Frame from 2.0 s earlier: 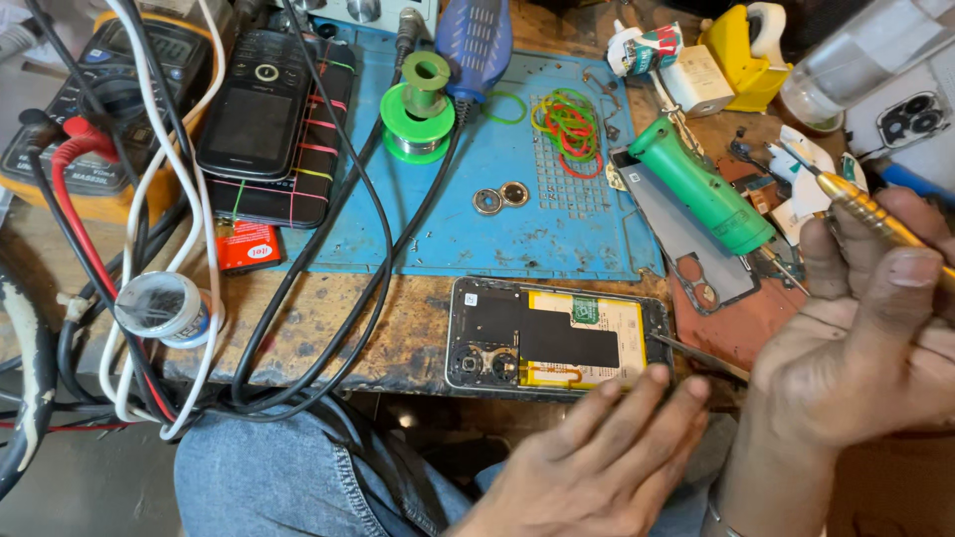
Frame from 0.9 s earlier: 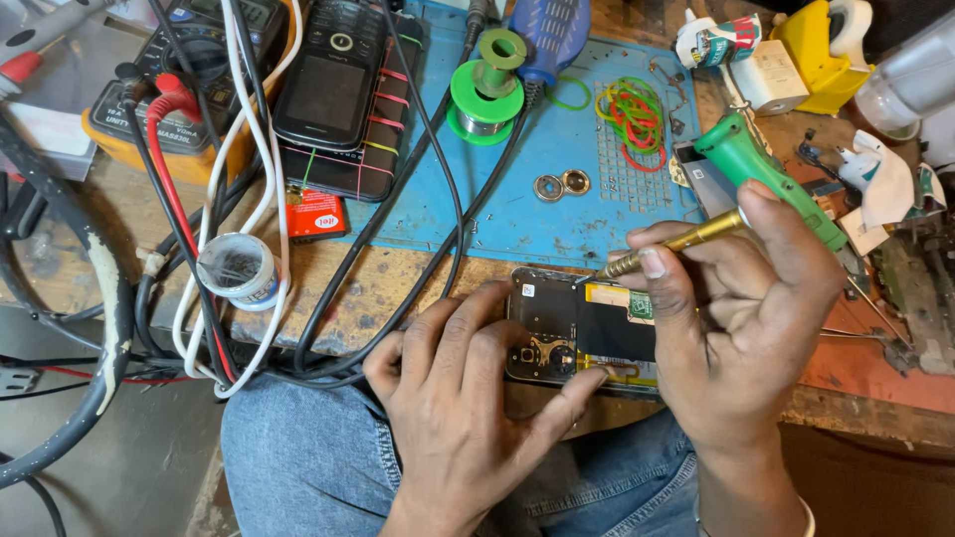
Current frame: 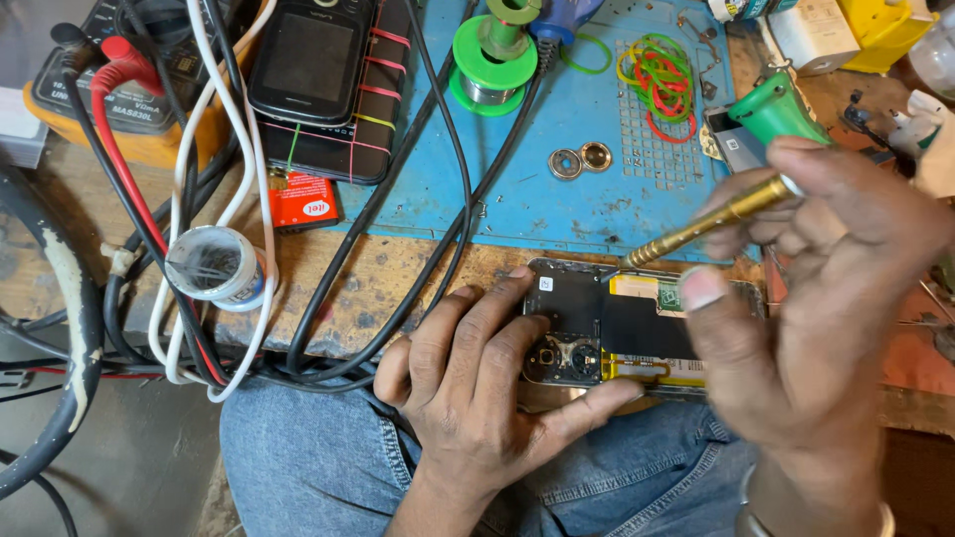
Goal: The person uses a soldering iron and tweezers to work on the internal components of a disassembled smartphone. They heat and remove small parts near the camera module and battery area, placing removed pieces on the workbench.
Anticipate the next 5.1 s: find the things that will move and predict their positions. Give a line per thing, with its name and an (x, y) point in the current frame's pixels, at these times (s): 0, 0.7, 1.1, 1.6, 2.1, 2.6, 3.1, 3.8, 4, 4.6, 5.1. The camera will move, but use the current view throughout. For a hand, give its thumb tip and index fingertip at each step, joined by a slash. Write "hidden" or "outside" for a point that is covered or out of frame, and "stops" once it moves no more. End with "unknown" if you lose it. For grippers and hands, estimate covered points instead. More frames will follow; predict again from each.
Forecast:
gold precision screwdriver: (707, 224) (699, 232) (685, 241) (635, 264) (569, 260) (567, 260) (565, 259) (607, 230) (616, 212) (618, 196) (653, 181)
opened smartphone with yellow battery: (642, 328) (646, 330) (645, 326) (644, 326) (641, 327) (640, 328) (636, 322) (620, 332) (610, 327) (600, 317) (605, 314)
left hand: (639, 385)/(532, 325) (635, 382)/(529, 329) (634, 383)/(531, 327) (632, 380)/(528, 326) (632, 385)/(527, 323) (628, 382)/(526, 324) (628, 379)/(526, 321) (629, 378)/(518, 321) (625, 376)/(491, 327) (622, 370)/(493, 324) (622, 372)/(507, 316)
right hand: (657, 233)/(741, 171) (655, 300)/(668, 195) (682, 304)/(686, 203) (707, 290)/(655, 243) (626, 293)/(599, 249) (598, 275)/(620, 205) (598, 284)/(636, 201) (552, 235)/(589, 142) (574, 227)/(709, 121) (582, 229)/(701, 135) (604, 235)/(766, 117)

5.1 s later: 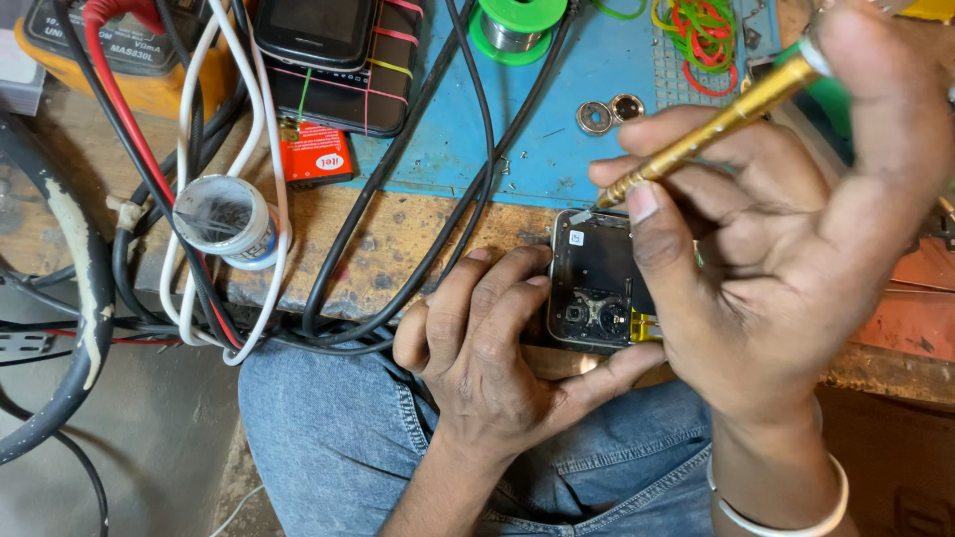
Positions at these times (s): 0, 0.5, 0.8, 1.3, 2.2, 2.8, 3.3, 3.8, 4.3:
gold precision screwdriver: (709, 133) (694, 218) (669, 225) (673, 219) (659, 211) (797, 209) (808, 230) (822, 238) (776, 225)
opened smartphone with yellow battery: (634, 286) (614, 295) (614, 295) (635, 287) (668, 285) (670, 290) (680, 291) (695, 293) (681, 296)
left hand: (654, 345)/(537, 282) (649, 337)/(538, 286) (653, 344)/(536, 283) (650, 346)/(538, 281) (650, 345)/(542, 287) (656, 340)/(545, 285) (650, 385)/(588, 224) (664, 371)/(689, 176) (660, 381)/(635, 136)
right hand: (649, 194)/(848, 56) (637, 266)/(817, 152) (636, 266)/(773, 185) (619, 259)/(788, 125) (605, 259)/(769, 149) (730, 250)/(954, 131) (782, 267)/outside (761, 273)/outside (714, 255)/(917, 200)

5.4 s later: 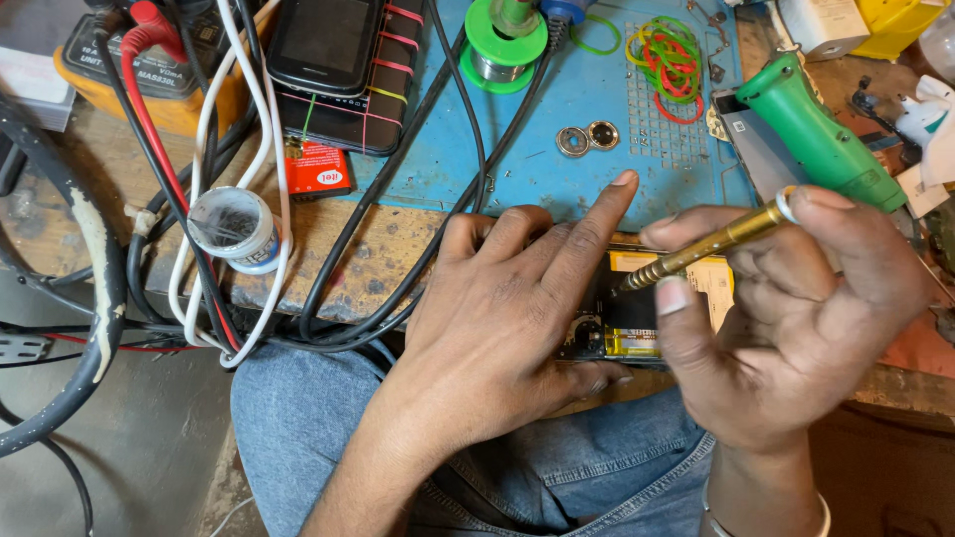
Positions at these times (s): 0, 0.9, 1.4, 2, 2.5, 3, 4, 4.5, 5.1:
gold precision screwdriver: (701, 249) (717, 231) (712, 223) (744, 231) (872, 224) (902, 232) (665, 231) (655, 224) (655, 211)
left hand: (618, 397)/(618, 169) (615, 385)/(617, 166) (607, 384)/(587, 140) (614, 336)/(585, 203) (592, 229)/(600, 215) (678, 116)/(687, 113) (572, 360)/(533, 260) (571, 355)/(532, 262) (567, 354)/(530, 267)
right hand: (661, 271)/(804, 211) (651, 279)/(808, 213) (665, 268)/(820, 208) (655, 268)/(770, 225) (852, 242)/(874, 221) (861, 231)/(877, 227) (626, 264)/(748, 189) (627, 254)/(734, 189) (642, 243)/(745, 183)

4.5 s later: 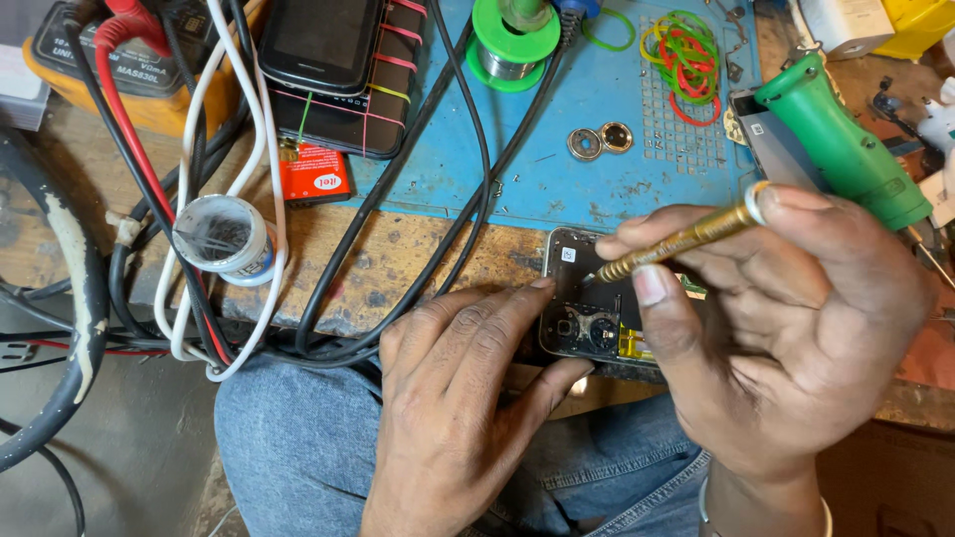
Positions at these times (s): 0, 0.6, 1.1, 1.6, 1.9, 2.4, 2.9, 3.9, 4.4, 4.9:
gold precision screwdriver: (679, 242) (679, 228) (686, 234) (677, 229) (686, 228) (713, 189) (664, 165) (665, 167) (674, 164) (797, 190)
opened smartphone with yellow battery: (634, 304) (660, 303) (641, 301) (668, 301) (628, 301) (646, 305) (636, 308) (632, 309) (634, 309) (665, 312)
left hand: (583, 377)/(543, 280) (579, 375)/(541, 286) (582, 375)/(543, 291) (582, 376)/(547, 296) (583, 375)/(548, 296) (596, 374)/(548, 303) (591, 377)/(551, 327) stops
right hand: (645, 271)/(773, 209) (662, 261)/(784, 203) (641, 267)/(774, 196) (639, 271)/(772, 198) (649, 266)/(821, 166) (676, 237)/(833, 177) (609, 217)/(756, 125) (619, 211)/(761, 136) (637, 211)/(800, 129) (723, 229)/(951, 126)

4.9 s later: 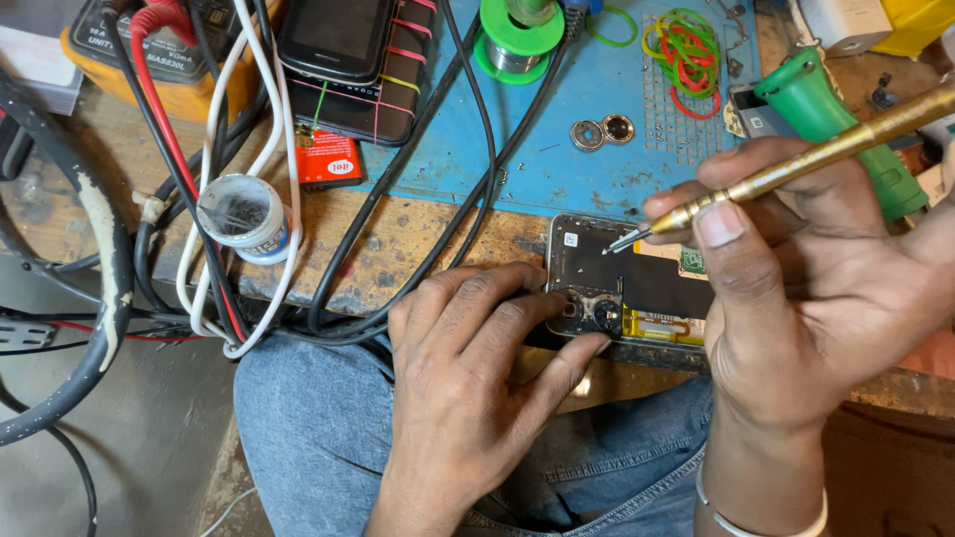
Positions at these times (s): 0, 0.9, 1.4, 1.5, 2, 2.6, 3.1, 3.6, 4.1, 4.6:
gold precision screwdriver: (791, 169) (811, 284) (675, 270) (674, 267) (643, 261) (651, 248) (638, 254) (658, 252) (648, 264) (680, 245)
opened smartphone with yellow battery: (664, 288) (670, 284) (651, 288) (648, 288) (620, 280) (622, 282) (650, 285) (651, 283) (656, 288) (613, 284)
left hand: (591, 345)/(551, 300) (525, 365)/(509, 357) (572, 358)/(519, 359) (568, 354)/(522, 357) (564, 346)/(515, 355) (565, 348)/(516, 357) (566, 348)/(518, 356) (556, 363)/(529, 345) (544, 365)/(543, 321) (558, 355)/(543, 308)
right hand: (719, 205)/(938, 107) (695, 321)/outside (621, 310)/(792, 240) (618, 306)/(784, 237) (608, 296)/(716, 211) (623, 286)/(738, 210) (611, 288)/(729, 204) (612, 296)/(755, 202) (603, 292)/(739, 188) (638, 284)/(800, 207)

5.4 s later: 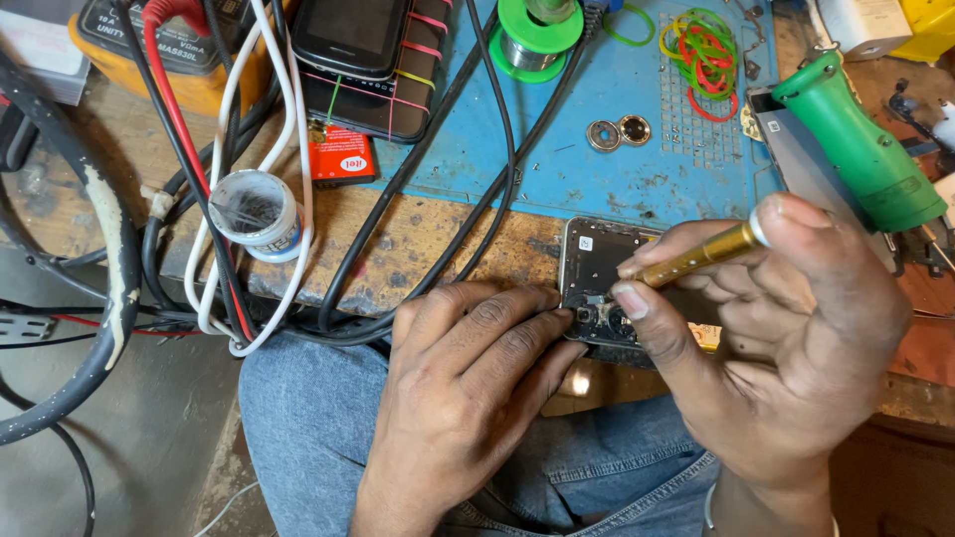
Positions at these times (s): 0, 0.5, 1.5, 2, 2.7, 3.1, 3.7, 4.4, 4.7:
gold precision screwdriver: (683, 264) (692, 258) (684, 257) (749, 288) (717, 283) (713, 281) (704, 230) outside outside
opened smartphone with yellow battery: (627, 283) (627, 289) (675, 297) (663, 283) (653, 284) (655, 283) (615, 294) (689, 315) (689, 315)
left hand: (572, 358)/(557, 318) (571, 359)/(556, 319) (576, 357)/(563, 319) (580, 362)/(565, 317) (565, 353)/(563, 308) (568, 351)/(562, 308) (555, 366)/(546, 337) (671, 197)/(680, 177) (681, 110)/(685, 108)
right hand: (638, 298)/(772, 212) (653, 295)/(802, 215) (659, 285)/(861, 169) (679, 316)/(908, 218) (656, 314)/(836, 273) (661, 318)/(843, 276) (650, 262)/(851, 192) outside outside

